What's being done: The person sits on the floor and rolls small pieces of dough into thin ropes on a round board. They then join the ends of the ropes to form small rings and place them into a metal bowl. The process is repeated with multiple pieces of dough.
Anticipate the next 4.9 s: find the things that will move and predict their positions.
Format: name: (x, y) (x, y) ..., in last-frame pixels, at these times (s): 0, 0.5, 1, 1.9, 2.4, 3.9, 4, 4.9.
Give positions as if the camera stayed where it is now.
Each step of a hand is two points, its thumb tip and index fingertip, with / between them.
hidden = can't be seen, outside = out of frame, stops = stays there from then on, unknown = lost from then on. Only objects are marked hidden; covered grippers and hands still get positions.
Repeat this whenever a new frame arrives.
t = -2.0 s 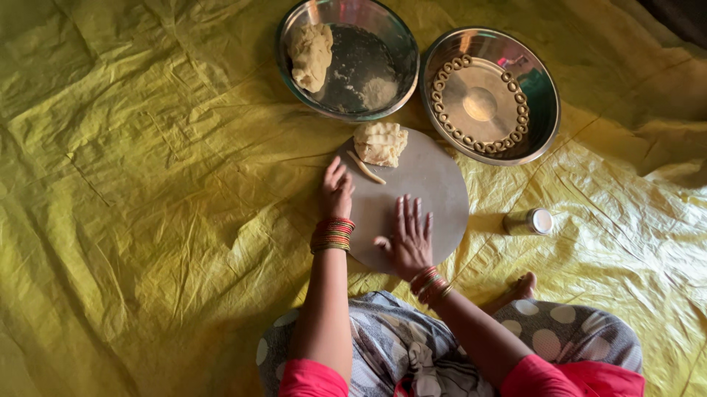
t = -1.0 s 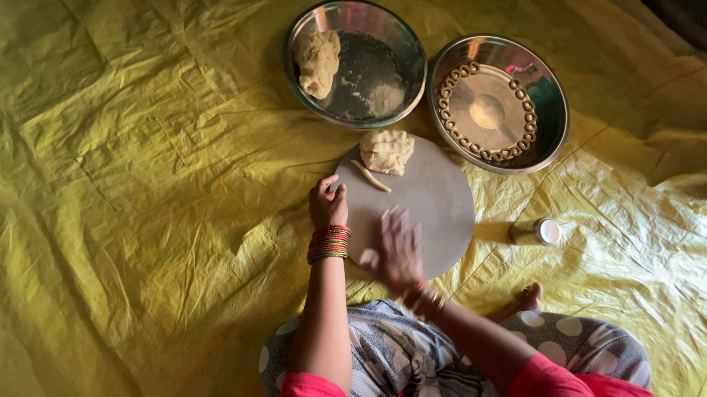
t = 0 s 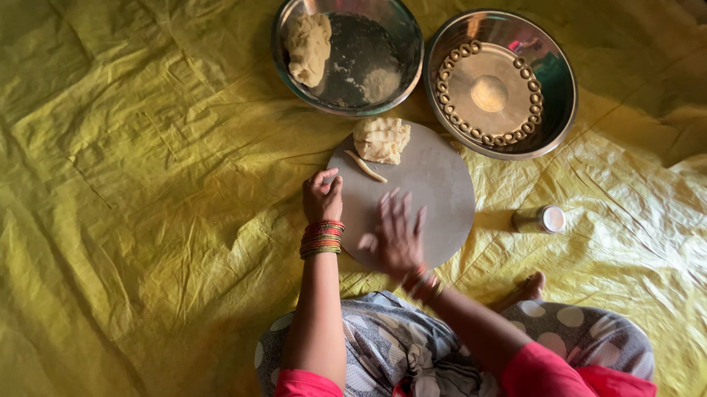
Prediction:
right hand: (361, 238)/(390, 198) (402, 171)/(437, 138) (402, 173)/(439, 151) (350, 222)/(381, 185) (349, 231)/(375, 189) (423, 192)/(441, 160) (412, 171)/(434, 137) (366, 228)/(396, 187)

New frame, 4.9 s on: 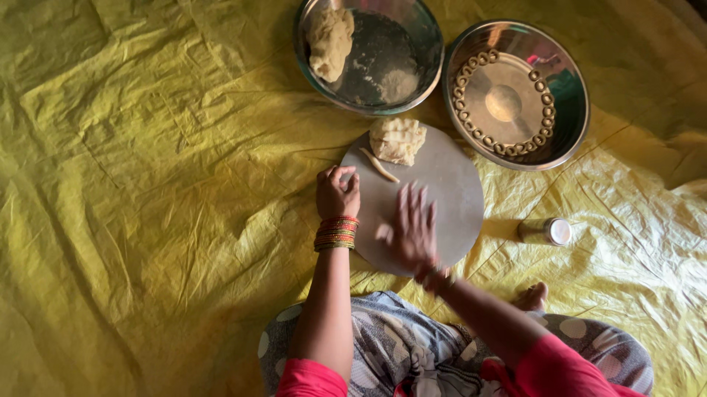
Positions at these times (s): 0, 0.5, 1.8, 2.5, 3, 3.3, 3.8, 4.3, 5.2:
long thin dough rope: hidden hidden (406, 198) (398, 224) (385, 225) (396, 221) (410, 215) (433, 229) hidden
right hand: (374, 226)/(407, 187) (367, 244)/(400, 199) (407, 181)/(444, 150) (399, 205)/(429, 167) (387, 221)/(415, 179) (399, 197)/(430, 163) (420, 167)/(455, 135) (367, 194)/(396, 156) (366, 201)/(393, 158)

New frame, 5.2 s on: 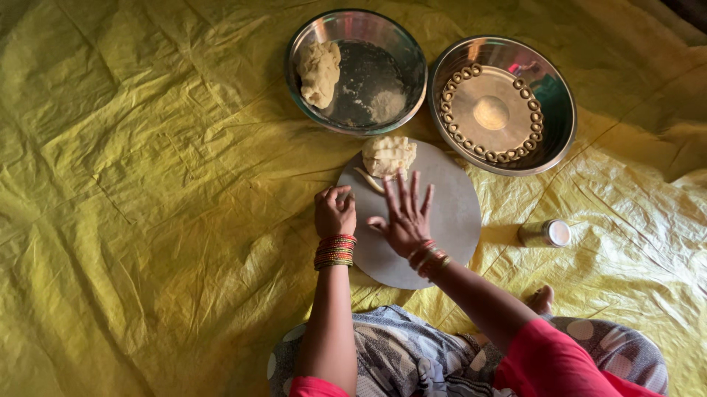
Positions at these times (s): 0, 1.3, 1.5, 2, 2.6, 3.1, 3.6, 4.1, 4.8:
long thin dough rope: hidden (394, 244) (380, 253) (389, 246) (398, 245) (430, 252) (456, 283) (441, 279) (435, 278)
left hand: (351, 196)/(347, 190) (353, 194)/(348, 189) (352, 194)/(347, 188) (350, 196)/(345, 189) (371, 241)/(367, 232) (402, 258)/(401, 255) (464, 278)/(465, 270) (445, 285)/(447, 275) (426, 257)/(423, 247)
right hand: (367, 219)/(389, 176) (400, 233)/(426, 194) (391, 253)/(410, 208) (397, 236)/(419, 196) (421, 258)/(424, 246) (458, 252)/(454, 246) (447, 295)/(434, 280) (422, 296)/(417, 273) (445, 290)/(443, 280)

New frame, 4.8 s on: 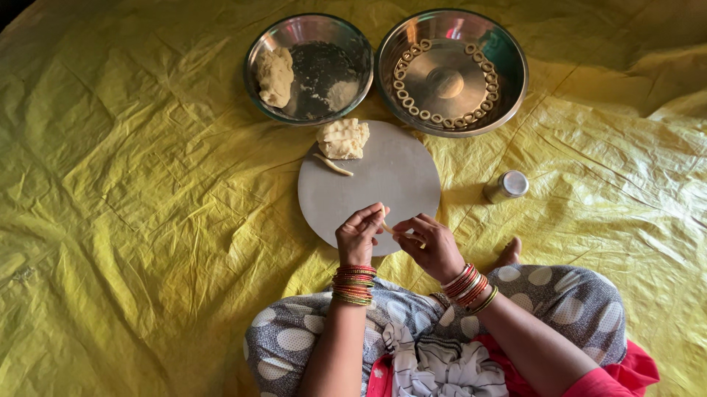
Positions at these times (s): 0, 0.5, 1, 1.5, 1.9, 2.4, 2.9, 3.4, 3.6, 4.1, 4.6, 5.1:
long thin dough rope: (389, 229) (401, 221) (404, 223) (414, 227) (411, 223) (416, 211) (404, 201) stops
left hand: (381, 212)/(379, 205) (392, 222)/(391, 216) (394, 224)/(393, 216) (396, 225)/(395, 210) (401, 230)/(400, 211) (400, 229)/(397, 213) (390, 222)/(389, 205) (383, 213)/(387, 206) (391, 219)/(389, 207) (391, 223)/(386, 207) stops
right hand: (398, 239)/(398, 230) (406, 228)/(402, 216) (407, 231)/(402, 220) (406, 233)/(403, 220) (407, 231)/(405, 217) (417, 212)/(413, 209) (411, 206)/(405, 196) (405, 215)/(397, 211) stops

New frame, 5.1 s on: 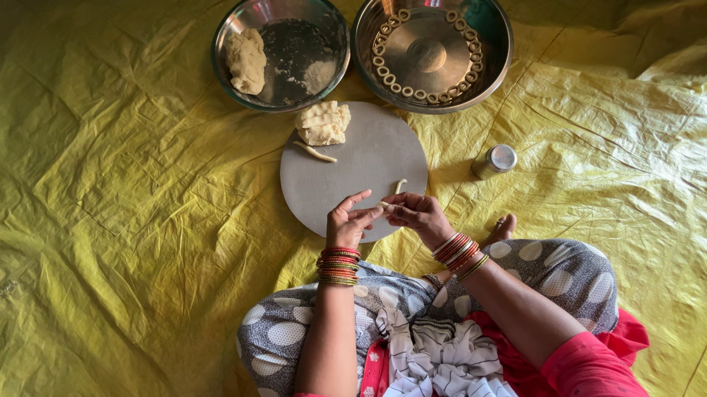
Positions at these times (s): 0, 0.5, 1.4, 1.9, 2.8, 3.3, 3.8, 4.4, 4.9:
long thin dough rope: (400, 186) (400, 186) (400, 186) (400, 186) (400, 186) (400, 186) (400, 186) (400, 186) (396, 215)
small dough ring: (383, 206) (381, 208) (383, 205) (382, 208) hidden hidden outside (416, 5) (416, 5)
left hand: (381, 211)/(369, 194) (374, 201)/(371, 193) (379, 207)/(369, 187) (367, 196)/(372, 194) (362, 190)/(354, 182) (358, 192)/(356, 190) (351, 195)/(347, 191) (355, 191)/(351, 189) (371, 200)/(363, 194)
right hand: (393, 208)/(385, 203) (393, 208)/(385, 204) (395, 206)/(387, 202) (395, 208)/(387, 204) (429, 110)/(424, 107) (420, 9)/(427, 10) (421, 1)/outside (421, 66)/(417, 46) (402, 203)/(394, 193)

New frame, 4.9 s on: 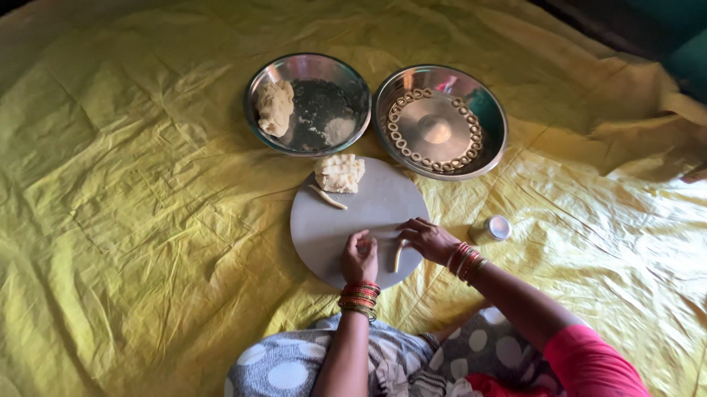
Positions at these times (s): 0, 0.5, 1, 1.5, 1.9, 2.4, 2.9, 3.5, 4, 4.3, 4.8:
long thin dough rope: (398, 256) (425, 248) (424, 246) (420, 245) (412, 245) (418, 249) (419, 246) (401, 242) stops
left hand: (373, 240)/(366, 233) (416, 259)/(418, 251) (409, 257)/(414, 253) (402, 253)/(405, 241) (402, 245)/(399, 235) (409, 250)/(410, 240) (409, 249)/(412, 239) (397, 244)/(391, 232) (394, 243)/(391, 230) (392, 239)/(393, 231) (387, 237)/(387, 230)
right hand: (402, 247)/(396, 237) (437, 247)/(435, 240) (445, 240)/(435, 233) (432, 243)/(429, 237) (413, 263)/(413, 255) (425, 251)/(423, 246) (424, 250)/(421, 241) (407, 252)/(398, 233) (409, 248)/(399, 233) (406, 243)/(400, 232) (408, 242)/(399, 238)

